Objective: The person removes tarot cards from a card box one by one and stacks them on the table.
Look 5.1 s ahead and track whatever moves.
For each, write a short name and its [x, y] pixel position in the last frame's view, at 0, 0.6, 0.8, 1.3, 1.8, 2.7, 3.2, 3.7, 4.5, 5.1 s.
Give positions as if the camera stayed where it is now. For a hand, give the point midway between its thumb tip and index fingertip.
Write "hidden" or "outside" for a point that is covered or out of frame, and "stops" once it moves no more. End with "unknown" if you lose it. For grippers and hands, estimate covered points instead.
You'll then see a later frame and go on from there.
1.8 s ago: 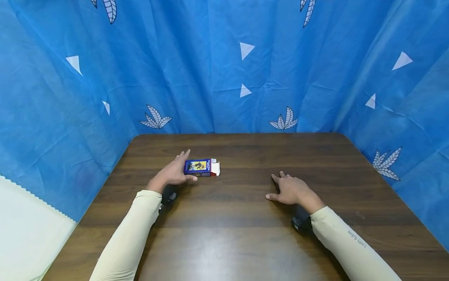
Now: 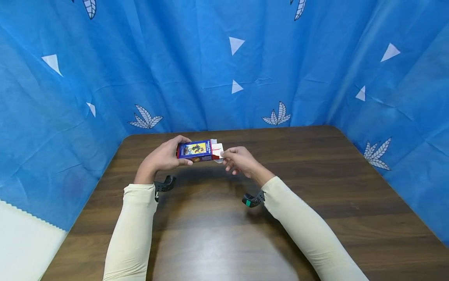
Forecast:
white tarot card with a thin red figure: [217, 151] [245, 146] [259, 158] [260, 165] [261, 165] [260, 162] [260, 162] [260, 162] hidden hidden
yellow tarot card with a red and blue figure: hidden hidden hidden hidden hidden hidden [211, 146] [231, 132] [259, 161] [259, 164]
right hand: [219, 156] [259, 143] [266, 147] [265, 155] [263, 154] [213, 157] [218, 155] [247, 136] [266, 151] [265, 154]

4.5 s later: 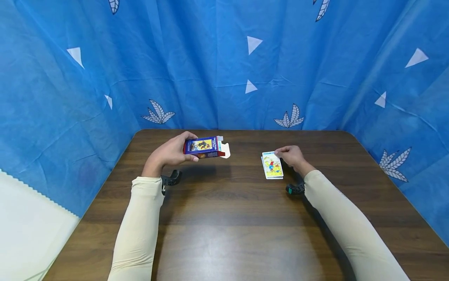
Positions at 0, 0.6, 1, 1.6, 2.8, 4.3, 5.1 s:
tarot card with diagonal wands: hidden hidden hidden hidden [224, 149] [272, 157] [271, 168]
right hand: [278, 153] [276, 156] [276, 157] [254, 144] [228, 155] [277, 145] [277, 157]

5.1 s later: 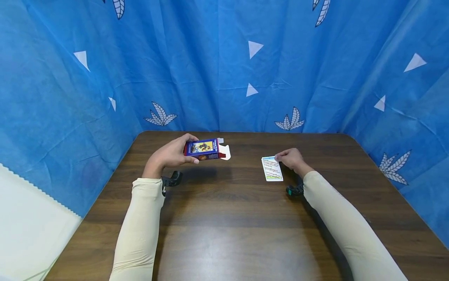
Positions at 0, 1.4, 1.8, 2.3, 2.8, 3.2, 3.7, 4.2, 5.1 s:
tarot card with a red-robed figure: hidden hidden hidden [221, 152] [247, 144] [274, 162] [272, 169] stops
right hand: [278, 159] [226, 153] [219, 161] [229, 159] [261, 143] [278, 149] [275, 158] [275, 160] [221, 154]

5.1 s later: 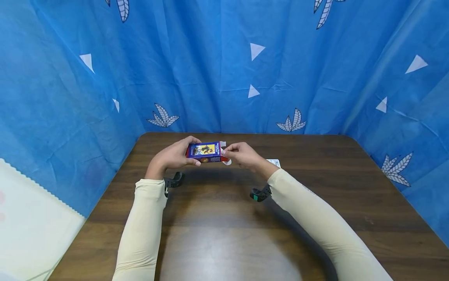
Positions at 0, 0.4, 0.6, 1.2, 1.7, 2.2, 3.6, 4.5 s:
tarot card with a red and yellow picture: hidden hidden hidden [226, 153] [236, 147] [270, 153] [274, 171] [274, 167]
right hand: [223, 154] [221, 159] [222, 160] [230, 158] [248, 149] [276, 143] [277, 161] [228, 146]

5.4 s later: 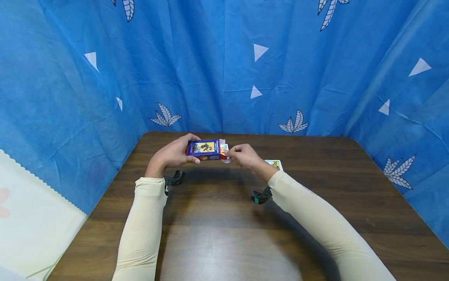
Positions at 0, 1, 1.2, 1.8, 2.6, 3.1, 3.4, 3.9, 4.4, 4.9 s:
tarot card with a yellow-robed figure: [224, 150] [269, 148] [275, 158] [274, 169] [277, 166] stops
right hand: [226, 156] [276, 139] [280, 148] [279, 159] [272, 155] [230, 153] [223, 156] [225, 160] [229, 159] [232, 155]

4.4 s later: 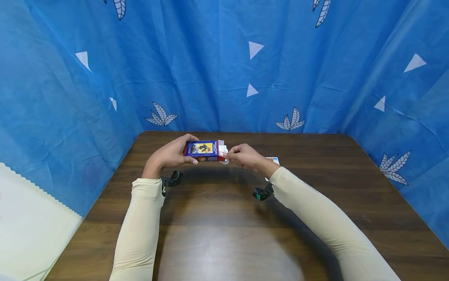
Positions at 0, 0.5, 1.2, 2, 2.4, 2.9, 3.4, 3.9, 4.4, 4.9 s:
tarot card with a red and green picture: [223, 150] [222, 150] [239, 148] [273, 163] [273, 169] [273, 171] [270, 175] stops
right hand: [225, 159] [228, 155] [254, 147] [278, 151] [277, 158] [278, 159] [245, 148] [221, 158] [228, 159] [239, 156]

